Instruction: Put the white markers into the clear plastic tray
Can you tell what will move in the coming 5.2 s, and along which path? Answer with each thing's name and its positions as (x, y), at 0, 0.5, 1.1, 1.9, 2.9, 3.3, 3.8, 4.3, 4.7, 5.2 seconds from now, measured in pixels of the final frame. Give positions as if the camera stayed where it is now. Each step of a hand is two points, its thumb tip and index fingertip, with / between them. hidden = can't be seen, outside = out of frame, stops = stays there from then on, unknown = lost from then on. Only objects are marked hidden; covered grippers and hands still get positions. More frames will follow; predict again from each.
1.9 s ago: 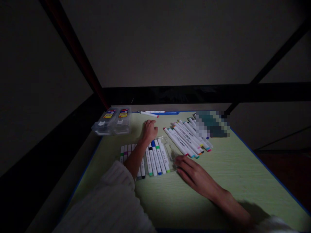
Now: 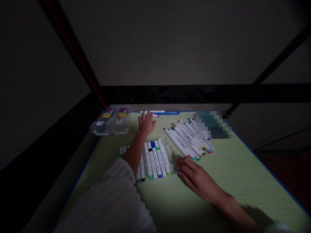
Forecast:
white marker with red caps: (149, 115) (149, 118) (147, 119) (150, 117) (155, 131) (158, 135) (166, 144) (171, 143) (168, 148) (170, 150)
left hand: (156, 121)/(153, 113) (154, 121)/(154, 115) (147, 121)/(153, 119) (152, 118)/(156, 110) (160, 131)/(158, 133) (166, 137)/(162, 138) (170, 149)/(171, 149) (177, 153)/(175, 153) (174, 145)/(179, 141) (169, 140)/(169, 140)
right hand: (181, 173)/(174, 171) (181, 173)/(174, 170) (181, 173)/(174, 170) (181, 173)/(173, 169) (180, 174)/(173, 169) (182, 172)/(176, 159) (179, 174)/(174, 157) (180, 173)/(173, 159) (180, 172)/(171, 163) (179, 172)/(170, 162)

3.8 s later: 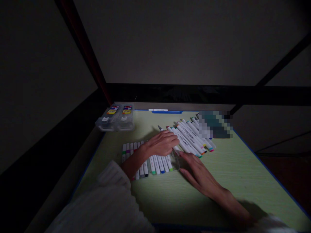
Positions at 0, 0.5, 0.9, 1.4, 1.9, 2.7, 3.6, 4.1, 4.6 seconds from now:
white marker with red caps: (170, 140) (175, 140) (172, 145) (174, 146) (174, 148) (172, 150) (170, 153) stops
left hand: (174, 146)/(174, 146) (180, 150)/(178, 150) (177, 142)/(182, 139) (172, 137)/(173, 137) (171, 138)/(173, 138) (168, 139)/(172, 142) (164, 140)/(169, 144) (164, 139)/(168, 145) (163, 138)/(168, 142)
right hand: (182, 170)/(178, 153) (182, 169)/(176, 156) (183, 168)/(174, 159) (182, 168)/(173, 158) (182, 169)/(173, 159) (181, 171)/(172, 163) (180, 172)/(172, 166) stops

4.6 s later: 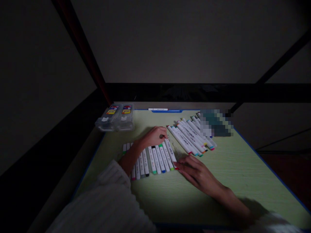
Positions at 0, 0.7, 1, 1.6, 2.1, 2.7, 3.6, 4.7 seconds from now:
white marker with red caps: (171, 152) (171, 152) (171, 152) (171, 152) (171, 152) (171, 152) (170, 150) (177, 145)
left hand: (163, 137)/(168, 141) (163, 137)/(168, 140) (164, 137)/(168, 140) (164, 137)/(168, 140) (164, 138)/(168, 140) (164, 137)/(168, 140) (164, 138)/(170, 142) (169, 135)/(175, 135)
right hand: (181, 171)/(173, 165) (181, 172)/(173, 165) (180, 171)/(173, 166) (179, 171)/(173, 166) (180, 172)/(173, 166) (180, 172)/(174, 166) (179, 170)/(170, 164) (184, 166)/(177, 158)

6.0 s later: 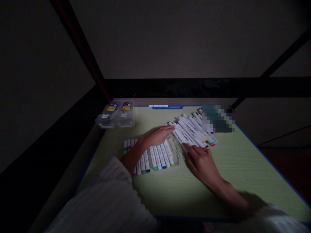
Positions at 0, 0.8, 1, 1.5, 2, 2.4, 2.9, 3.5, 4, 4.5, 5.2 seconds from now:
left hand: (168, 133)/(177, 130) (167, 134)/(176, 131) (166, 133)/(175, 130) (164, 133)/(174, 129) (163, 132)/(170, 127) (163, 128)/(165, 122) (158, 119)/(160, 113) (157, 114)/(155, 106) (159, 113)/(155, 106) (158, 112)/(155, 106) (155, 112)/(156, 107)
right hand: (188, 155)/(183, 145) (187, 155)/(183, 146) (187, 156)/(183, 148) (186, 160)/(177, 153) stops

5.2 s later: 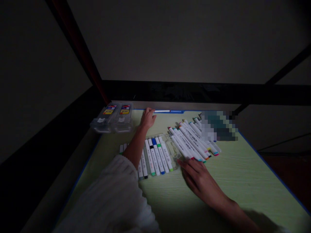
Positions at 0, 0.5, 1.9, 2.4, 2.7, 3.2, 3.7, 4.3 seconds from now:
white marker with pale caps: (160, 111) (159, 113) (158, 123) (165, 136) (166, 143) (170, 152) (175, 156) (176, 155)
left hand: (155, 116)/(156, 111) (153, 116)/(155, 116) (149, 120)/(150, 122) (154, 123)/(154, 127) (156, 127)/(156, 132) (162, 134)/(161, 139) (171, 135)/(167, 134) (169, 136)/(167, 136)
right hand: (185, 173)/(176, 163) (185, 173)/(176, 163) (184, 174)/(176, 164) (185, 174)/(176, 165) (186, 175)/(177, 165) (187, 178)/(180, 174) (185, 179)/(182, 178) (186, 176)/(184, 175)

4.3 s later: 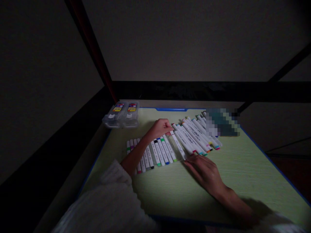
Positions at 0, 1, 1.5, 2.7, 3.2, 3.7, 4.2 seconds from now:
white marker with pale caps: (178, 145) (173, 143) stops
right hand: (188, 165)/(186, 164) (181, 160)/(178, 154) (181, 160)/(176, 153) (181, 163)/(175, 156) stops

